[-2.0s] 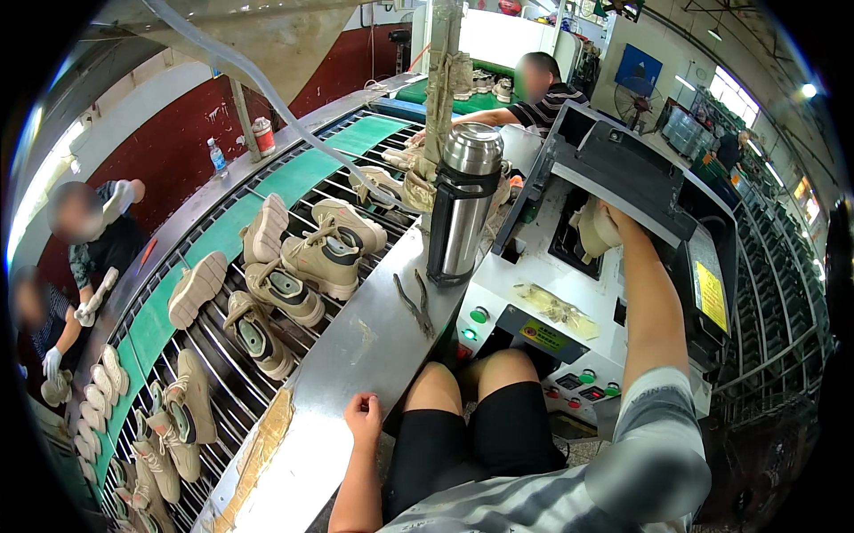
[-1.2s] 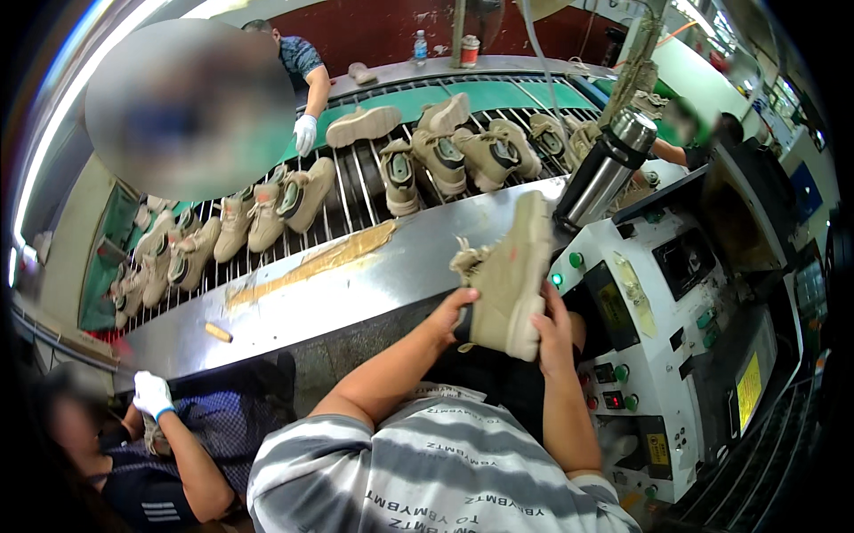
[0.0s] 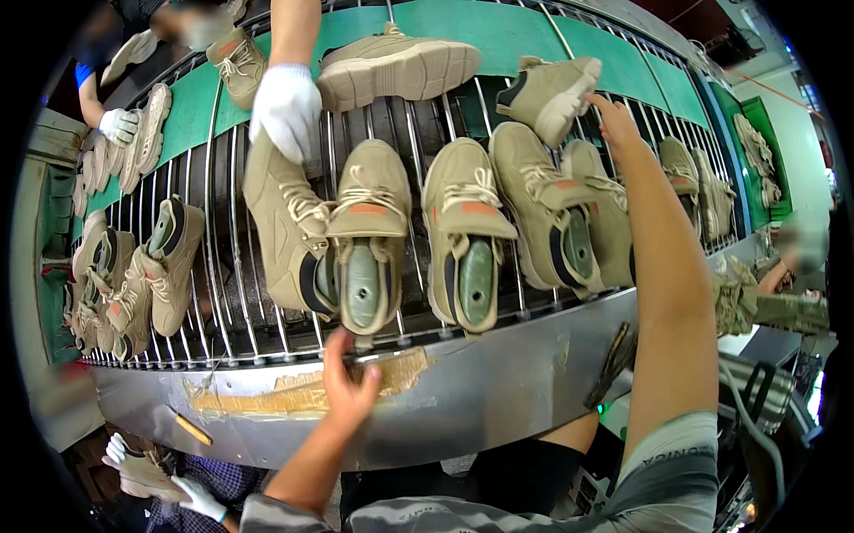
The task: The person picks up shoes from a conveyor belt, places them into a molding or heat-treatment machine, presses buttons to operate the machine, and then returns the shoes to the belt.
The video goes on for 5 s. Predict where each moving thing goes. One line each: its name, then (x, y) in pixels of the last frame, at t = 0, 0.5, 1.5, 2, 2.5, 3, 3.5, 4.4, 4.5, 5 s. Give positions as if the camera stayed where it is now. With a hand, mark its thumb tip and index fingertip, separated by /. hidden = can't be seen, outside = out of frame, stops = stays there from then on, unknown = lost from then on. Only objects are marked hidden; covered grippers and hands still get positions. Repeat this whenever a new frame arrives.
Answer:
beige lace-up shoe: (550, 96) (547, 94) (652, 488) (719, 421) (714, 422) (704, 412) (704, 412) hidden hidden hidden
beige lace-up shoe: hidden hidden outside outside outside (677, 522) (677, 524) outside outside (232, 302)
beige lace-up shoe: (396, 69) (396, 69) (396, 69) (396, 69) (396, 69) (396, 69) (396, 69) (396, 69) (396, 69) (419, 60)
left hand: (372, 361)/(344, 333) (375, 374)/(372, 377) (403, 390)/(403, 389) (401, 389)/(400, 388) (435, 383)/(437, 376) (594, 436)/(595, 421) (450, 446)/(459, 435) (377, 495)/(415, 441) (313, 448)/(318, 388) (348, 305)/(291, 281)
right hand: (588, 99)/(605, 105) (565, 88)/(565, 96) (647, 523)/(663, 493) (729, 428)/(740, 433) (704, 442)/(713, 441) (665, 511)/(677, 517) (666, 518)/(669, 529) outside/(544, 513) (502, 520)/(517, 478) (413, 54)/(432, 78)

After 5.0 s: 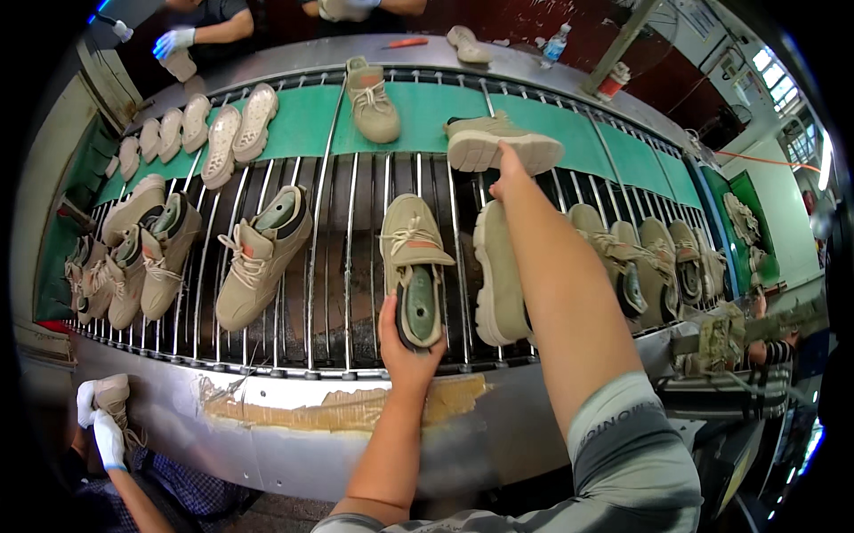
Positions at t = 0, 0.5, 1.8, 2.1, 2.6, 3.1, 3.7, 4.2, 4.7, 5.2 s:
beige lace-up shoe: (414, 270) (418, 274) (513, 346) stops
beige lace-up shoe: (502, 144) (506, 147) outside outside outside outside outside hidden hidden hidden
left hand: (436, 328)/(394, 295) (442, 334)/(400, 298) (497, 428)/(493, 424) (496, 429)/(492, 428) (512, 434)/(508, 431) outside (567, 450)/(567, 448) (495, 443)/(491, 441) (500, 454)/(496, 453) (493, 453)/(493, 451)
right hand: (501, 138)/(503, 162) (526, 142)/(508, 147) outside outside outside outside outside (555, 528)/outside stops

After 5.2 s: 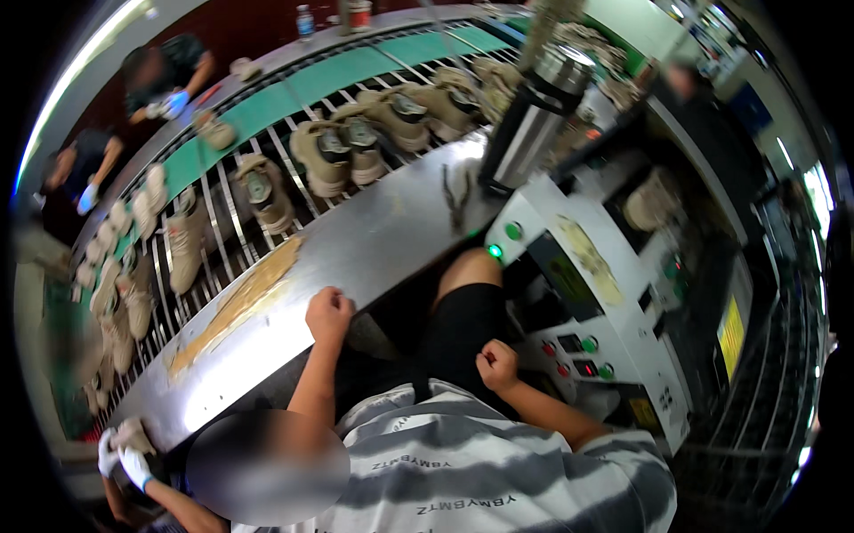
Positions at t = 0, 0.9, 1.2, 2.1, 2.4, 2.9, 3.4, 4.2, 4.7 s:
beige lace-up shoe: (653, 201) (654, 213) (664, 198) (244, 333) (243, 296) (246, 292) (243, 233) (292, 175) (292, 175)
beige lace-up shoe: (133, 437) (133, 437) (133, 437) (133, 437) (133, 437) (133, 437) (133, 437) (133, 437) (217, 272)
left hand: (342, 297)/(340, 295) (336, 306)/(335, 305) (336, 306)/(336, 304) (258, 354)/(231, 347) (268, 336)/(237, 336) (274, 327)/(232, 318) (258, 235)/(227, 239) (321, 276)/(316, 267) (241, 283)/(226, 254)
right hand: (482, 356)/(489, 359) (654, 196)/(671, 203) (679, 172)/(678, 182) outside outside (362, 490)/(278, 460) (320, 445)/(245, 410) (432, 317)/(433, 314) (435, 285)/(432, 286)

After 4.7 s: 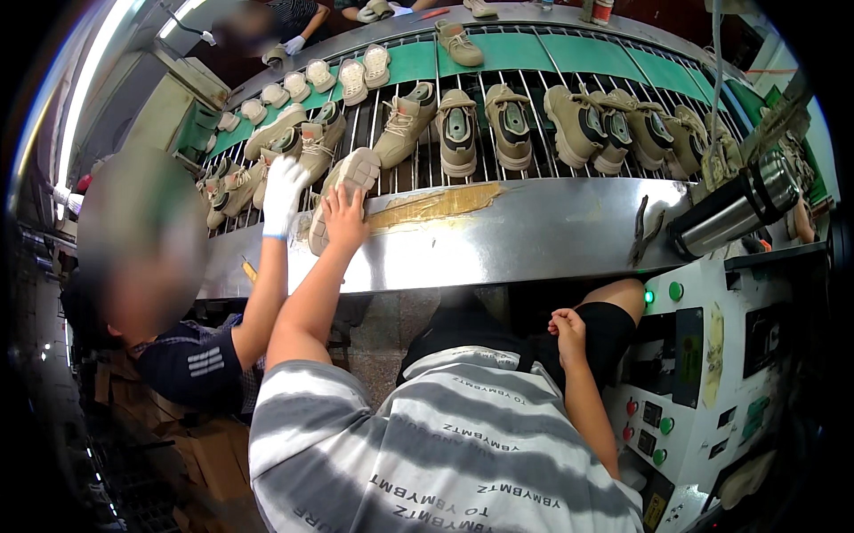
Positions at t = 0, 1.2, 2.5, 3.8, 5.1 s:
beige lace-up shoe: hidden (750, 480) (750, 480) (757, 473) (734, 402)
beige lace-up shoe: (343, 200) (600, 350) (774, 343) (773, 326) hidden
left hand: (364, 222)/(359, 188) (435, 293)/(432, 274) (485, 254)/(487, 258) (655, 288)/(653, 289) (613, 382)/(642, 337)
right hand: (555, 315)/(553, 314) (539, 339)/(532, 303) (780, 328)/(796, 343) (747, 465)/(758, 475) (712, 433)/(723, 408)

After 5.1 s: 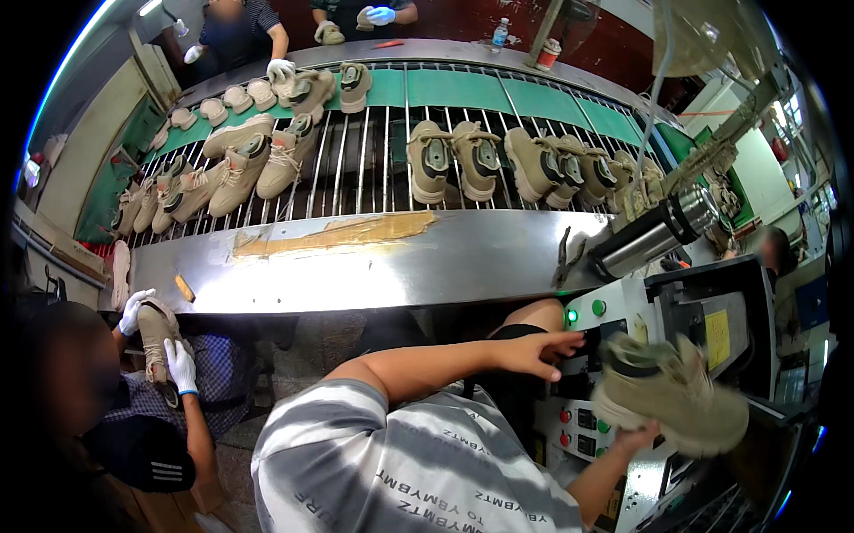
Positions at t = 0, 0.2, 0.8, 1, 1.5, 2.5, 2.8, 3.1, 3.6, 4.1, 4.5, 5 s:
beige lace-up shoe: (667, 397) (581, 282) (369, 159) (379, 151) (392, 161) stops
beige lace-up shoe: (354, 87) (354, 87) (354, 87) (354, 87) (359, 80) (402, 209) (585, 320) (659, 463) (701, 472) (694, 466) stops
left hand: (555, 377)/(577, 341) (487, 292)/(523, 274) (375, 166)/(356, 160) (387, 177)/(363, 166) (363, 102)/(335, 93) (342, 246)/(370, 222) (510, 332)/(531, 300) (525, 389)/(514, 395) (527, 378)/(514, 387) (530, 385)/(517, 391) (566, 460)/(562, 459) (627, 448)/(657, 421)
right hand: (650, 423)/(657, 403) (567, 346)/(575, 316) (491, 303)/(493, 290) (494, 286)/(496, 279) (484, 285)/(488, 282) (454, 285)/(483, 244) (572, 347)/(586, 322) (655, 469)/(673, 475) (710, 467)/(725, 476) (693, 461)/(704, 469) outside (540, 445)/(537, 448)

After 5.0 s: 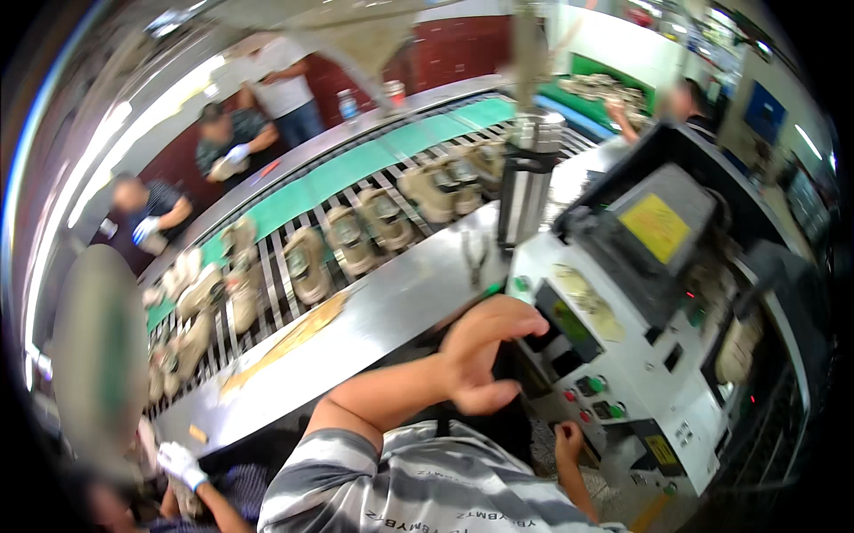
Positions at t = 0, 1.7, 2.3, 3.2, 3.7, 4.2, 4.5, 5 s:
beige lace-up shoe: hidden (518, 204) (640, 210) (588, 268) (314, 331) (290, 281) stops
right hand: (563, 424)/(563, 429) (488, 353)/(492, 356) (644, 228)/(679, 221) (640, 303)/(641, 275) (389, 373)/(382, 351) (429, 380)/(427, 370) (433, 366)/(433, 362) (379, 355)/(382, 353)

